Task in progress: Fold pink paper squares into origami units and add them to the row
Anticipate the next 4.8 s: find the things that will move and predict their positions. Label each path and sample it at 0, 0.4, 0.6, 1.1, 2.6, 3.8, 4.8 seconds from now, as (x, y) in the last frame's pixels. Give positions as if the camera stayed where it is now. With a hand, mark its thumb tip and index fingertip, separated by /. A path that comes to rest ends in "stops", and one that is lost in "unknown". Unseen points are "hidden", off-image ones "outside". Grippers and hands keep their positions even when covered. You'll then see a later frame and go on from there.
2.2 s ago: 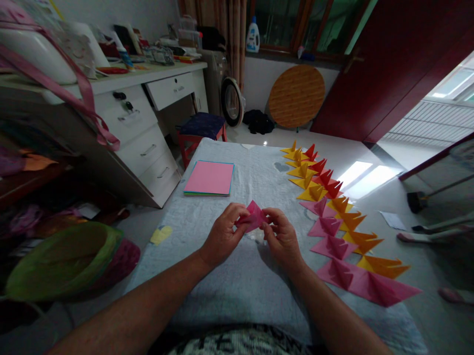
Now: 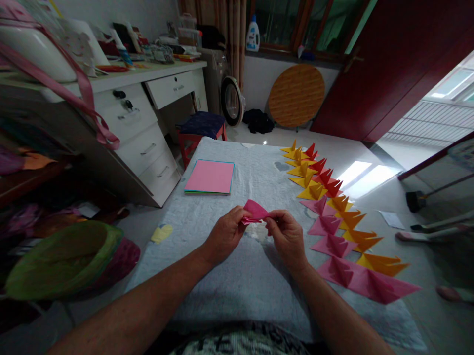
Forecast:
pink folded origami paper: (254, 212) (255, 215) (255, 218) (251, 220) (254, 218) (257, 230) (252, 230)
left hand: (251, 221)/(255, 223) (249, 224)/(254, 227) (249, 225)/(255, 228) (248, 225)/(252, 221) (253, 228)/(260, 229) (259, 241)/(264, 243) (252, 231)/(255, 231)
right hand: (265, 219)/(265, 219) (266, 220)/(265, 220) (265, 221)/(263, 222) (264, 228)/(255, 222) (263, 231)/(258, 232) (263, 220)/(264, 232) (262, 225)/(265, 230)

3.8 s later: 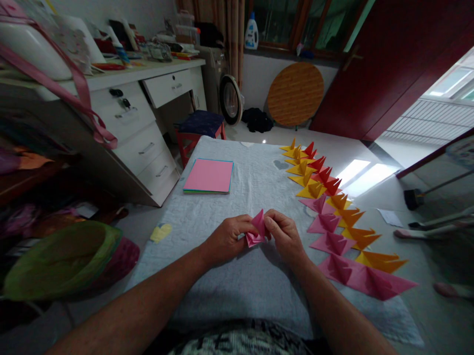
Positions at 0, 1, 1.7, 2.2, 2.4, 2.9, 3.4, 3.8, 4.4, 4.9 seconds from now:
pink folded origami paper: (256, 229) (252, 228) (252, 224) (251, 226) (252, 227) (250, 219) (249, 220) (250, 223) stops
left hand: (258, 239)/(263, 242) (252, 229)/(255, 230) (249, 227)/(249, 232) (248, 228)/(247, 233) (248, 228)/(247, 234) (253, 226)/(254, 229) stops
right hand: (262, 219)/(264, 231) (261, 224)/(264, 228) (265, 236)/(264, 230) (261, 232)/(253, 230) (262, 232)/(254, 230) (261, 228)/(257, 226) (261, 229)/(254, 222) (261, 231)/(251, 227) (260, 231)/(253, 230) (258, 234)/(249, 233)

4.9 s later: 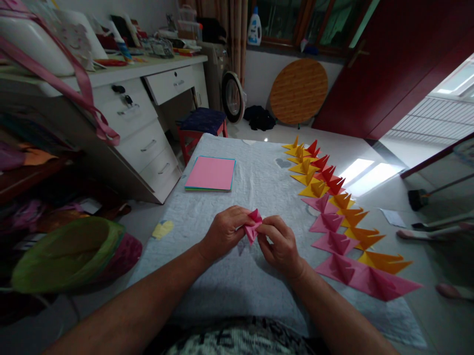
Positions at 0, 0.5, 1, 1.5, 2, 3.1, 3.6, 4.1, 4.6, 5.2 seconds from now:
left hand: (256, 226)/(258, 226) (259, 229)/(258, 229) (259, 227)/(258, 230) (257, 226)/(257, 228) (257, 226)/(258, 227) (250, 224)/(252, 229) (252, 224)/(255, 226) (251, 220)/(252, 225) (255, 229)/(254, 231) (257, 235)/(256, 241)
right hand: (260, 233)/(251, 231) (258, 234)/(249, 231) (258, 237)/(251, 241) (260, 240)/(252, 248) (258, 234)/(252, 233) (261, 228)/(254, 225) (261, 227)/(253, 223) (263, 223)/(259, 224) (260, 221)/(263, 231) (261, 221)/(266, 228)

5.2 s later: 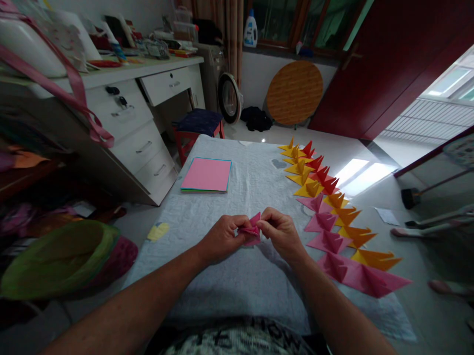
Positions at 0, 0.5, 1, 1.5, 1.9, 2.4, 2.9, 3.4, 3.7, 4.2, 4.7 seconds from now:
pink folded origami paper: (252, 230) (251, 228) (252, 230) (254, 227) (256, 232) (253, 231) (253, 230) (255, 235) (247, 221) (250, 227) (255, 239)
left hand: (252, 235)/(251, 241) (255, 236)/(250, 237) (254, 238)/(251, 242) (255, 234)/(257, 241) (255, 240)/(257, 247) (253, 235)/(254, 242) (251, 236)/(254, 242) (254, 240)/(254, 245) (255, 229)/(248, 212) (256, 226)/(251, 230) (260, 239)/(249, 244)
right hand: (256, 221)/(262, 229) (259, 219)/(255, 229) (257, 221)/(259, 231) (259, 223)/(262, 227) (263, 219)/(267, 224) (253, 225)/(258, 231) (262, 213)/(262, 223) (261, 213)/(268, 231) (251, 224)/(251, 223) (253, 222)/(254, 227) (255, 220)/(258, 227)

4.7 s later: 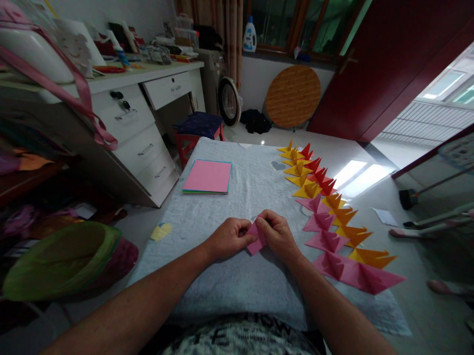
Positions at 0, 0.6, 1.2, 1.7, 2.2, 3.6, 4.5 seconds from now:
pink folded origami paper: (256, 238) (250, 221) (247, 212) (248, 211) (253, 211) (250, 214) (248, 217)
left hand: (260, 238)/(250, 243) (255, 225)/(252, 226) (246, 211)/(245, 204) (249, 215)/(249, 210) (253, 221)/(253, 212) (249, 221)/(253, 221) (249, 221)/(248, 223)
right hand: (255, 219)/(258, 227) (261, 214)/(257, 212) (254, 220)/(256, 219) (253, 223)/(251, 222) (249, 227)/(257, 211) (254, 223)/(252, 222) (255, 225)/(252, 226)

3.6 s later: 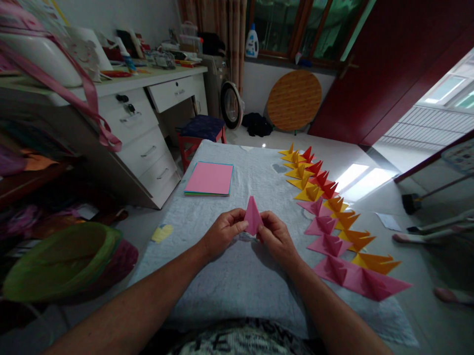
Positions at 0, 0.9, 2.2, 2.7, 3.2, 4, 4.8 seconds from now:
pink folded origami paper: (252, 217) (249, 220) (248, 223) (250, 224) (248, 230) (248, 225) (248, 225)
left hand: (251, 223)/(255, 224) (250, 223)/(249, 225) (249, 219)/(248, 223) (244, 223)/(251, 226) (241, 234)/(251, 228) (242, 217)/(245, 207) (240, 232)/(242, 231)

